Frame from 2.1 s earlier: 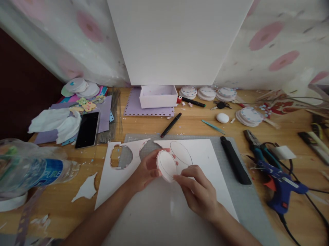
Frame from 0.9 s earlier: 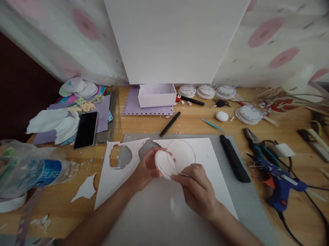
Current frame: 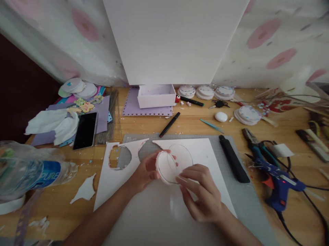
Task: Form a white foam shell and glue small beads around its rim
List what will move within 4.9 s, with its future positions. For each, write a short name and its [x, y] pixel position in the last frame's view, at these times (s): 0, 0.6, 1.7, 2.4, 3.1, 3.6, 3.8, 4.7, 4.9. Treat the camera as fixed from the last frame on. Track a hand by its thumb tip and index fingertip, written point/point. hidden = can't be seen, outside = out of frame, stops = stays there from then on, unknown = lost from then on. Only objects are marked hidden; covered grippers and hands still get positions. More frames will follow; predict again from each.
white foam disc: [167, 167] [167, 173] [171, 170] [172, 164] [173, 185] [168, 187] [166, 187] [176, 175] [176, 172]
thin wire loop: [180, 161] [175, 191] [177, 180] [176, 162] [172, 184] [163, 193] [165, 191] [176, 175] [176, 171]
left hand: [159, 175]/[169, 153] [156, 156]/[174, 167] [160, 165]/[158, 172] [162, 163]/[159, 170] [184, 181]/[184, 176] [171, 172]/[167, 174] [168, 170]/[165, 174] [166, 182]/[168, 183] [172, 186]/[166, 184]
right hand: [188, 187]/[178, 182] [177, 175]/[179, 174] [178, 167]/[179, 167] [182, 166]/[176, 168] [178, 172]/[175, 174] [178, 186]/[171, 179] [179, 188]/[171, 182] [184, 172]/[179, 175] [184, 168]/[176, 166]

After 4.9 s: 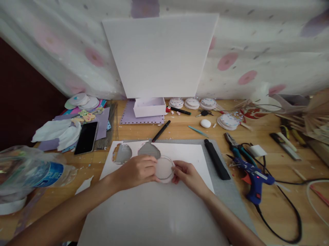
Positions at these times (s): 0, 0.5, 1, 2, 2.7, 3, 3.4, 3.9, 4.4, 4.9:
white foam disc: [164, 169] [163, 173] [162, 168] [154, 167] [158, 175] [160, 177] [162, 183] stops
thin wire loop: [164, 169] [164, 171] [163, 167] [157, 167] [160, 174] [161, 177] [163, 183] stops
left hand: [159, 180]/[155, 179] [162, 177]/[155, 179] [167, 180]/[160, 182] [151, 150]/[159, 154] [158, 160]/[170, 162] [161, 161]/[175, 169] [165, 164]/[179, 181] [162, 162]/[178, 178] [165, 166]/[178, 184] [163, 165]/[177, 178]
right hand: [171, 166]/[166, 166] [173, 167]/[170, 165] [172, 171]/[173, 176] [170, 160]/[165, 161] [172, 163]/[167, 162] [175, 166]/[164, 168] [172, 177]/[162, 175] [172, 171]/[163, 168] [175, 174]/[163, 176] [173, 174]/[162, 173]

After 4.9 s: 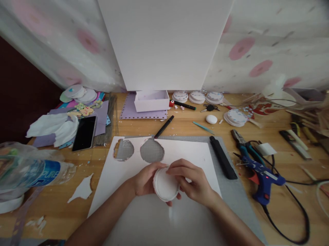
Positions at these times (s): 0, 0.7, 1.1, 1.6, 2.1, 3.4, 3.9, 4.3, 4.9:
white foam disc: [167, 184] [165, 174] [164, 171] [166, 174] [172, 175] [160, 192] [163, 189] [163, 187] [170, 192]
thin wire loop: [168, 183] [173, 177] [168, 173] [167, 174] [172, 176] [161, 194] [164, 191] [165, 188] [172, 195]
left hand: [167, 164]/[183, 179] [161, 162]/[175, 155] [157, 160]/[171, 155] [161, 162]/[172, 158] [164, 166]/[172, 156] [162, 177]/[165, 179] [166, 173]/[168, 178] [166, 171]/[168, 175] [166, 172]/[165, 180]
right hand: [179, 175]/[168, 175] [176, 163]/[175, 163] [183, 156]/[178, 159] [178, 165]/[172, 164] [178, 165]/[172, 164] [172, 183]/[171, 182] [173, 177]/[172, 178] [172, 175]/[171, 176] [176, 177]/[174, 181]

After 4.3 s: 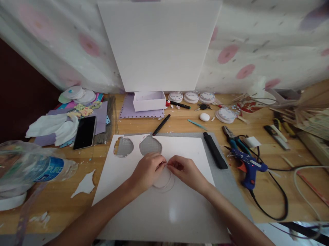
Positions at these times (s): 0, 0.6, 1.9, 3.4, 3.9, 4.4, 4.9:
white foam disc: [162, 177] [169, 182] [167, 180] [164, 175] [164, 170] [163, 171] [167, 168]
thin wire loop: [163, 178] [171, 184] [167, 182] [163, 175] [164, 170] [163, 172] [167, 169]
left hand: [165, 163]/[166, 167] [165, 164]/[164, 171] [164, 164]/[159, 170] [165, 162]/[158, 168] [165, 159]/[159, 167] [167, 163]/[160, 168] [165, 158]/[157, 165]
right hand: [170, 166]/[169, 167] [173, 169]/[171, 172] [172, 166]/[175, 172] [173, 166]/[179, 176] [173, 167]/[176, 177] [171, 166]/[181, 177] [173, 164]/[181, 178]

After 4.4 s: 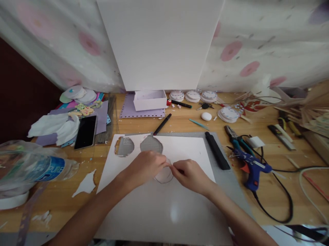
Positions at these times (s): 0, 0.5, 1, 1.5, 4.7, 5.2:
white foam disc: [163, 172] [167, 169] [168, 168] [169, 166] [167, 167] [167, 167]
thin wire loop: [164, 172] [167, 169] [168, 168] [169, 166] [167, 167] [167, 167]
left hand: [168, 164]/[160, 169] [166, 159]/[157, 165] [165, 155]/[161, 162] [171, 174]/[168, 176] unknown

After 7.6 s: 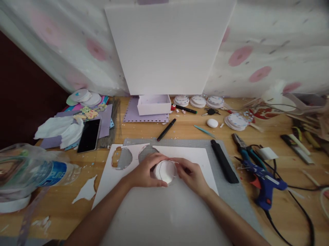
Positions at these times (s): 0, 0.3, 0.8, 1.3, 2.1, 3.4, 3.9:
white foam disc: [165, 172] [167, 174] [166, 180] [168, 177] [171, 182] stops
thin wire loop: [167, 172] [168, 174] [167, 180] [168, 178] [171, 182] stops
shallow pale lilac box: [154, 105] [154, 105] [154, 105] [154, 105] [154, 105] [138, 108] [147, 159]
left hand: [167, 188]/[169, 159] [167, 188]/[171, 159] [165, 182]/[169, 165] [166, 187]/[171, 168] [124, 162]/[132, 152] [128, 113]/[130, 111] [128, 183]/[134, 184]
right hand: [177, 165]/[170, 161] [176, 166]/[169, 161] [174, 171]/[165, 166] [173, 168]/[171, 167] [207, 178]/[193, 164] [182, 177]/[171, 175] [208, 133]/[203, 132]

